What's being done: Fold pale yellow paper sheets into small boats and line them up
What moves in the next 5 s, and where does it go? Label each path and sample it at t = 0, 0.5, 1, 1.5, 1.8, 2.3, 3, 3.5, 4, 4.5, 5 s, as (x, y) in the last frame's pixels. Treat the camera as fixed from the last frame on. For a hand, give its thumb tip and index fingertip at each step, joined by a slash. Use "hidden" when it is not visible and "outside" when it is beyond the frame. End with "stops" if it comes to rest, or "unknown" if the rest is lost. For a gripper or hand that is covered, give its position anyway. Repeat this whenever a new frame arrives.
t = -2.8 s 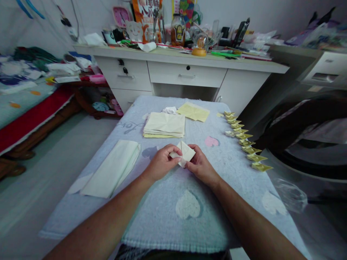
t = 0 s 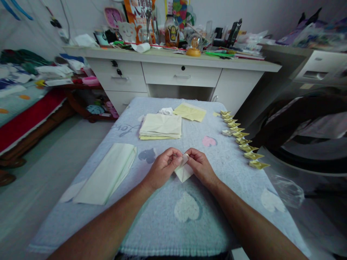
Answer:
small folded pale yellow paper: (184, 170) (181, 168) (182, 171) (182, 167) (185, 163) (183, 166) (178, 156) (181, 159) (179, 169) stops
left hand: (181, 158)/(181, 159) (181, 158)/(177, 163) (183, 161)/(179, 167) (183, 162)/(178, 168) (180, 160)/(174, 165) (182, 161)/(179, 164) (176, 155)/(176, 157) (171, 160)/(177, 160) (172, 175)/(175, 171) (177, 174)/(177, 173) (175, 170)/(174, 171)
right hand: (184, 157)/(185, 161) (184, 157)/(185, 162) (184, 158)/(186, 162) (184, 158)/(187, 162) (188, 155)/(190, 159) (184, 158)/(186, 162) (185, 158)/(186, 161) (191, 161)/(187, 160) (189, 175)/(183, 169) (186, 173)/(182, 171) (183, 168)/(183, 170)

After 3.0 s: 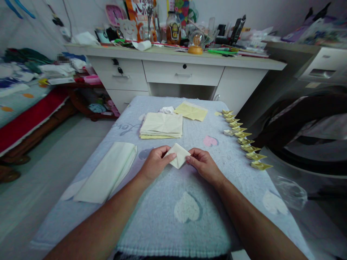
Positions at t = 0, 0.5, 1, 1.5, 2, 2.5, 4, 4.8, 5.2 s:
small folded pale yellow paper: (178, 156) (182, 159) (179, 169) stops
left hand: (177, 155)/(176, 157) (172, 160)/(178, 159) (172, 175)/(176, 171) (177, 174)/(178, 173) (176, 170)/(174, 170) (174, 167)/(171, 169) (178, 166)/(176, 169) (179, 167)/(175, 169) (177, 167)/(174, 164)
right hand: (186, 157)/(187, 161) (192, 161)/(188, 160) (189, 175)/(183, 168) (186, 173)/(182, 171) (184, 167)/(184, 170) (186, 166)/(187, 168) (181, 165)/(180, 165) (183, 166)/(184, 166) (182, 163)/(184, 165)

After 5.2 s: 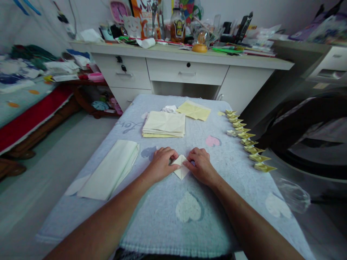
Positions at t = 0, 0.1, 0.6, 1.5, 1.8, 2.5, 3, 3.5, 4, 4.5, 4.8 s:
left hand: (179, 166)/(176, 163) (178, 166)/(175, 164) (175, 164)/(172, 166) (174, 164)/(169, 166) (171, 163)/(170, 166) (174, 157)/(178, 158) (182, 164)/(185, 161) stops
right hand: (184, 162)/(186, 164) (184, 162)/(186, 165) (186, 161)/(188, 164) (185, 161)/(189, 164) (186, 161)/(189, 164) (185, 160)/(189, 164) (188, 161)/(191, 164) (193, 159)/(195, 162) (187, 163)/(191, 156) (196, 159)/(193, 153) (186, 161)/(187, 150)

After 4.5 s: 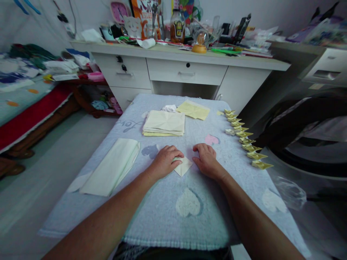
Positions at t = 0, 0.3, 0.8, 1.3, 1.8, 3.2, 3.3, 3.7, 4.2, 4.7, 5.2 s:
small folded pale yellow paper: (183, 166) (181, 168) (179, 165) (180, 165) (182, 164) (186, 151) (187, 151) (186, 155) (185, 160) (184, 158) (184, 158)
left hand: (181, 162)/(183, 159) (181, 161)/(183, 158) (169, 163)/(169, 157) (181, 160)/(181, 152) (179, 161)/(182, 154) (180, 153)/(179, 152) (181, 154)/(179, 153) (179, 156)/(182, 154) (177, 164)/(180, 165) (178, 163)/(177, 165) (178, 159)/(177, 163)
right hand: (195, 157)/(193, 151) (186, 159)/(187, 148) (184, 160)/(186, 145) (185, 160)/(187, 144) (191, 164)/(188, 159) (188, 155)/(190, 150) (188, 156)/(190, 153) (193, 157)/(188, 156) (191, 166)/(186, 162) (192, 165)/(190, 164) (190, 160)/(191, 162)

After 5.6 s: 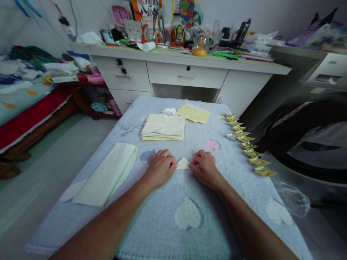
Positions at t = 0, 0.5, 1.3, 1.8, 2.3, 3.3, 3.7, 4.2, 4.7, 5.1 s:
left hand: (176, 164)/(174, 168) (176, 165)/(174, 168) (177, 166)/(186, 167) (177, 166)/(187, 166) (176, 166)/(186, 167) (174, 166)/(176, 156) (171, 163)/(173, 158) (180, 167)/(186, 163) stops
right hand: (190, 165)/(192, 168) (190, 165)/(193, 168) (192, 164)/(195, 168) (189, 166)/(191, 160) (195, 164)/(193, 157) (183, 166)/(186, 155) (184, 166)/(185, 155) (184, 166)/(187, 152) (198, 165)/(198, 149) (191, 170)/(189, 162)

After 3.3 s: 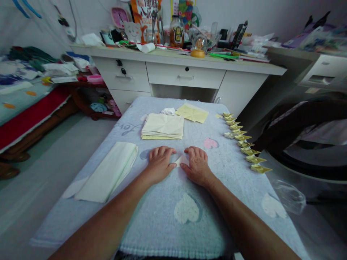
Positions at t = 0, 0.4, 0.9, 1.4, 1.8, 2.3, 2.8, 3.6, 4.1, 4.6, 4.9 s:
small folded pale yellow paper: (181, 161) (179, 162) (179, 162) (184, 162) (184, 162) (184, 160) (184, 154) (188, 158) stops
left hand: (174, 164)/(175, 154) (171, 161)/(172, 156) (180, 165)/(185, 160) (179, 169)/(185, 160) (181, 167)/(185, 159) (181, 164)/(185, 156) (181, 159)/(182, 151) (185, 164)/(187, 156) (184, 164)/(185, 156) (184, 162)/(184, 156) (185, 165)/(184, 157)
right hand: (183, 163)/(185, 153) (183, 164)/(184, 153) (183, 164)/(186, 150) (197, 163)/(196, 147) (189, 167)/(188, 159) (190, 163)/(187, 159) (189, 158)/(195, 155) (185, 164)/(187, 163) (186, 162)/(186, 163) (187, 162)/(188, 164) (186, 162)/(188, 166)

